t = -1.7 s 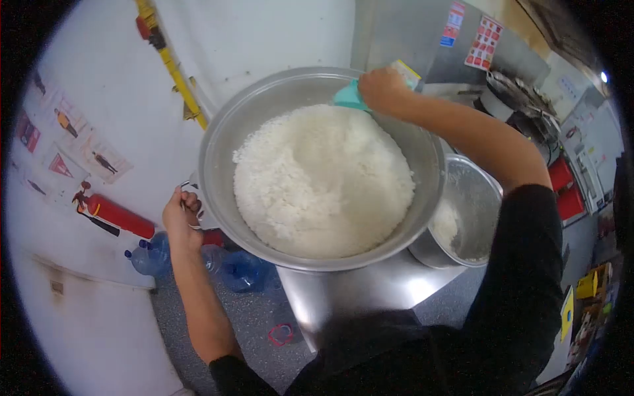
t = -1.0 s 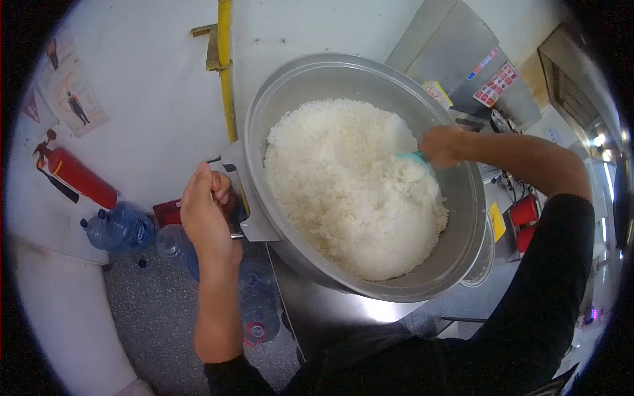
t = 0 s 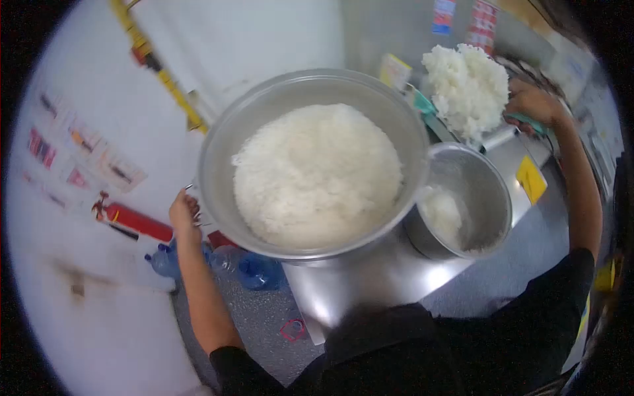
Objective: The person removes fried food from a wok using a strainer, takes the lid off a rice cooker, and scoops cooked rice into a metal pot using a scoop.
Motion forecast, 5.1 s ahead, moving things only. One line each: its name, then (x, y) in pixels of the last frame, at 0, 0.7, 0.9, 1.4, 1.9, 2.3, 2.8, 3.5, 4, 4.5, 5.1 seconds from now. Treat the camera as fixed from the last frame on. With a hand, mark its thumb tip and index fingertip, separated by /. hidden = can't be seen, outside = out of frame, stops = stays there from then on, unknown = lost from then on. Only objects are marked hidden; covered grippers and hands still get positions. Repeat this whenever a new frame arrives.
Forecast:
teal plastic scoop: (490, 111) (458, 96) (346, 110) (369, 141) (363, 176) (367, 198) (307, 199) (494, 158) (491, 130) (341, 162) (340, 183)
right hand: (500, 114)/(501, 114) (480, 114)/(479, 99) (368, 101)/(366, 95) (385, 127)/(382, 123) (373, 171)/(385, 158) (373, 201)/(385, 194) (311, 206)/(318, 202) (501, 169)/(503, 165) (507, 146)/(508, 133) (353, 148)/(355, 140) (346, 177)/(350, 170)

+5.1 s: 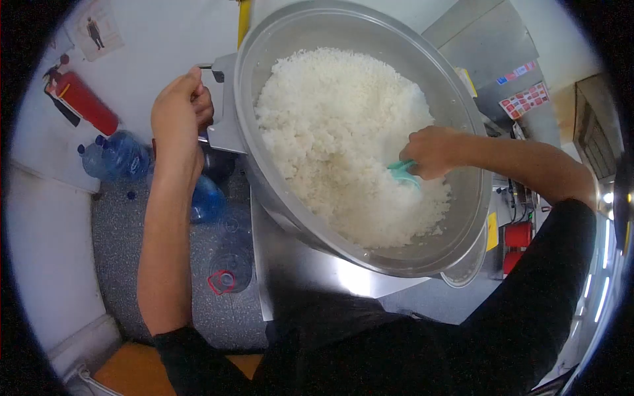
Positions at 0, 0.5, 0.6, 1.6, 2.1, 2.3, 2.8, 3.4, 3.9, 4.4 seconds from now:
teal plastic scoop: (402, 172) (407, 183) (411, 186) (502, 215) (532, 188) (472, 109) (400, 100) (399, 128) (427, 169) (534, 190)
left hand: (197, 66)/(198, 92) (198, 68)/(199, 91) (197, 67)/(199, 90) (195, 66)/(197, 79) (203, 71)/(204, 88) (198, 64)/(196, 84) stops
right hand: (416, 172)/(418, 165) (424, 188)/(420, 180) (426, 191)/(419, 183) (507, 234)/(511, 220) (536, 209)/(538, 199) (491, 132)/(489, 128) (424, 101)/(420, 95) (425, 133)/(428, 128) (432, 182)/(440, 183) (545, 198)/(533, 204)

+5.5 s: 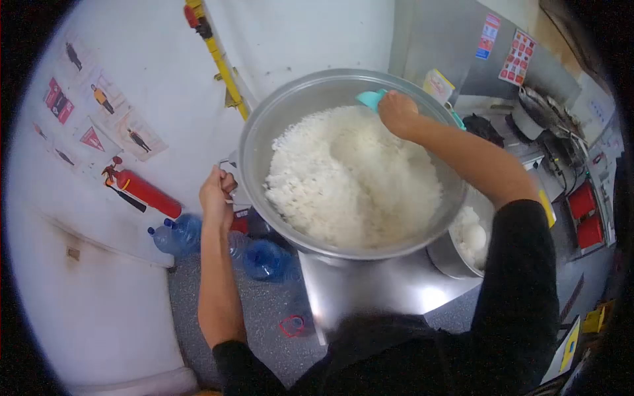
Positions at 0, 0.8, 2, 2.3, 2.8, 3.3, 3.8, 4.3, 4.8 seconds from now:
teal plastic scoop: (373, 100) (337, 118) (309, 131) (302, 134) (318, 145) (523, 163) (506, 204) (467, 219) (457, 106)
right hand: (388, 113)/(389, 107) (345, 115)/(356, 114) (313, 135)/(314, 129) (306, 137)/(310, 130) (326, 144)/(333, 145) (533, 170)/(529, 171) (519, 220)/(520, 210) (481, 222)/(480, 222) (488, 114)/(485, 103)

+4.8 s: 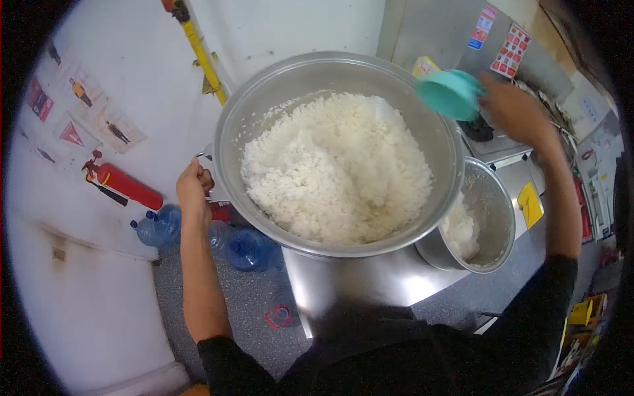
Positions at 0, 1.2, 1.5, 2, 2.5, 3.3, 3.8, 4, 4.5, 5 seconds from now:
teal plastic scoop: (453, 95) (307, 114) (296, 118) (267, 131) (415, 102) (499, 222) (515, 183) (423, 94) (302, 125) (312, 135)
right hand: (486, 106)/(484, 94) (317, 109)/(326, 104) (304, 116)/(313, 111) (279, 128)/(290, 122) (424, 111)/(420, 114) (516, 225)/(516, 222) (533, 182)/(535, 180) (457, 101)/(463, 99) (319, 114)/(322, 109) (325, 130)/(325, 120)

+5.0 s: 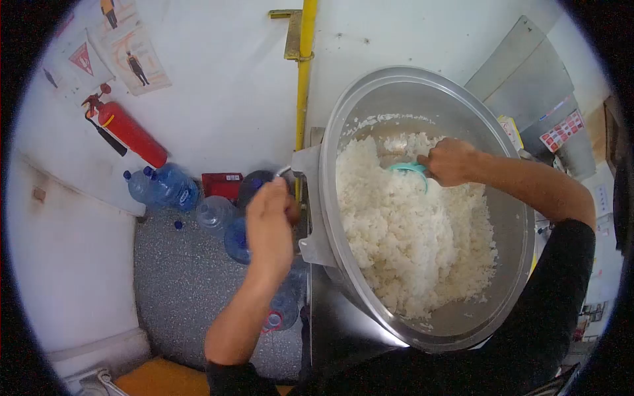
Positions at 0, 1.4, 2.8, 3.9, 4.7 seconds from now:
teal plastic scoop: (409, 172) (566, 269) (497, 177) (377, 166) (392, 176)
left hand: (279, 179)/(286, 206) (277, 168)/(278, 190) (280, 172)/(284, 203) (272, 166)/(277, 196) (274, 168)/(285, 198)
right hand: (429, 177)/(429, 162) (569, 284)/(566, 282) (522, 198)/(523, 196) (380, 172)/(385, 170) (409, 186)/(418, 186)

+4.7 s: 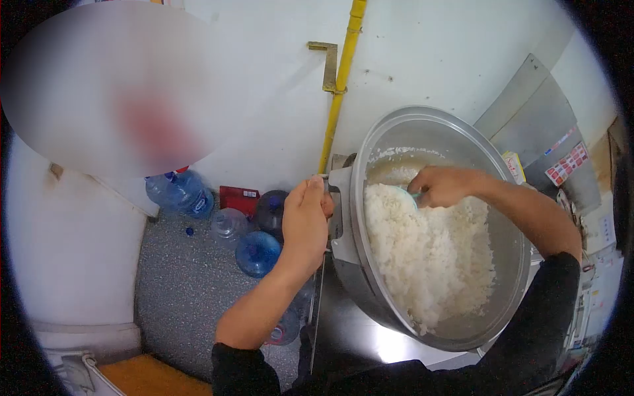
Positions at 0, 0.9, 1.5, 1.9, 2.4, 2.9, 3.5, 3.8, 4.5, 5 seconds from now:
teal plastic scoop: (406, 197) (550, 302) (500, 317) (506, 300) (549, 249) (421, 180) (438, 209) (443, 215) (450, 241) (547, 239)
left hand: (317, 178)/(323, 203) (311, 173)/(310, 192) (312, 173)/(308, 196) (313, 179)/(318, 195) (320, 182)/(319, 203) (317, 180)/(316, 203) stops
right hand: (420, 205)/(427, 206) (547, 319)/(548, 314) (506, 332)/(506, 332) (512, 310)/(512, 307) (560, 264)/(562, 256) (429, 171)/(429, 167) (452, 203)/(452, 194) (457, 217)/(454, 210) (472, 244)/(465, 236) (539, 262)/(539, 251)

